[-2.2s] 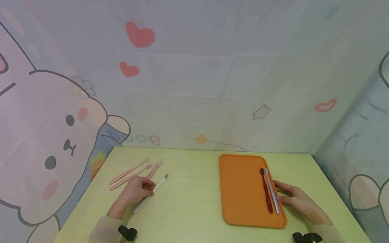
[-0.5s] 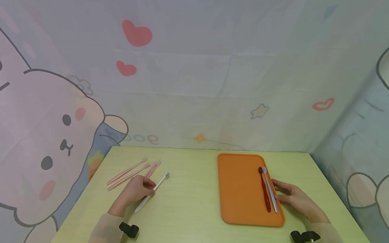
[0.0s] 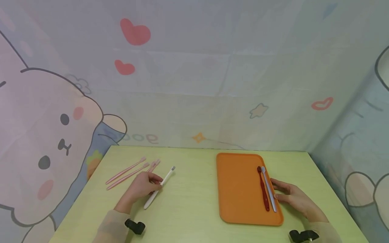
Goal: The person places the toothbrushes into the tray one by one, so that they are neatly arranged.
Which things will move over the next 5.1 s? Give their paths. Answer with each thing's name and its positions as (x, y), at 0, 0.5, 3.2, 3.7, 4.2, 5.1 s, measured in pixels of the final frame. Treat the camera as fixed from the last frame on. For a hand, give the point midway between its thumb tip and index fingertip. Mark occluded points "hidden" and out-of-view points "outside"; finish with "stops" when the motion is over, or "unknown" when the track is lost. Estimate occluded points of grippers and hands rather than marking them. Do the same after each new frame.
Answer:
white toothbrush: (160, 187) (171, 184) (248, 186) (254, 187) (255, 187) (258, 188)
left hand: (163, 181) (174, 177) (244, 177) (250, 179) (251, 179) (254, 182)

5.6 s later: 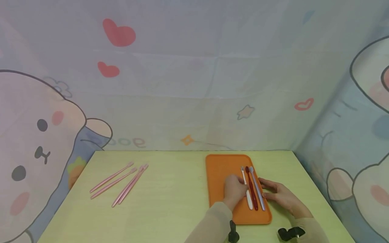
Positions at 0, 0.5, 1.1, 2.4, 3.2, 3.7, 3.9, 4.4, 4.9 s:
left hand: (243, 182) (243, 181) (241, 180) (218, 173) (152, 172) (117, 167) (114, 168) (116, 171) (115, 174)

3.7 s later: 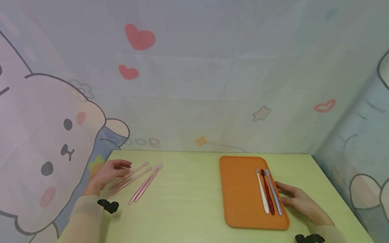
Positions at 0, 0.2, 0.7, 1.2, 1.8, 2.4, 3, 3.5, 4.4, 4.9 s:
pink toothbrush: (130, 175) (130, 175) (130, 175) (130, 174) (130, 175) (130, 174) (131, 174) (130, 175) (130, 167) (138, 160)
left hand: (134, 165) (131, 166) (132, 169) (132, 172) (132, 173) (132, 173) (132, 173) (132, 173) (133, 164) (140, 159)

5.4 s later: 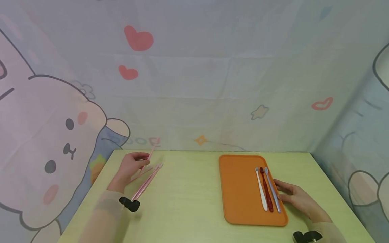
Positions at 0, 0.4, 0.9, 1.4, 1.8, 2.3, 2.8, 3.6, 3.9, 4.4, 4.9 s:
pink toothbrush: (148, 159) (159, 160) (175, 162) (189, 166) (197, 169) (206, 171) (220, 179) (250, 187) (252, 184) (253, 187) (256, 189)
left hand: (151, 155) (162, 157) (176, 160) (189, 163) (197, 165) (205, 167) (218, 171) (246, 182) (248, 180) (249, 183) (252, 184)

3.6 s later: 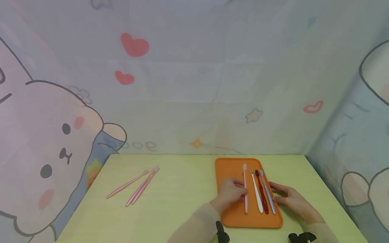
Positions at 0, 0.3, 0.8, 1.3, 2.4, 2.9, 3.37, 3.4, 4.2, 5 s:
left hand: (241, 184) (244, 182) (245, 185) (248, 186) (247, 187) (238, 178) (182, 175) (177, 175) (129, 174) (131, 178)

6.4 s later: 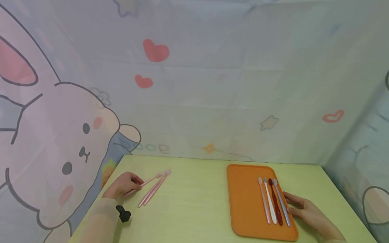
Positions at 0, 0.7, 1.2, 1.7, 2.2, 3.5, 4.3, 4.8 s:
pink toothbrush: (141, 186) (141, 186) (141, 186) (140, 186) (140, 185) (143, 177) (160, 175) (171, 177)
left hand: (144, 182) (144, 183) (143, 183) (143, 183) (143, 182) (146, 173) (161, 170) (172, 172)

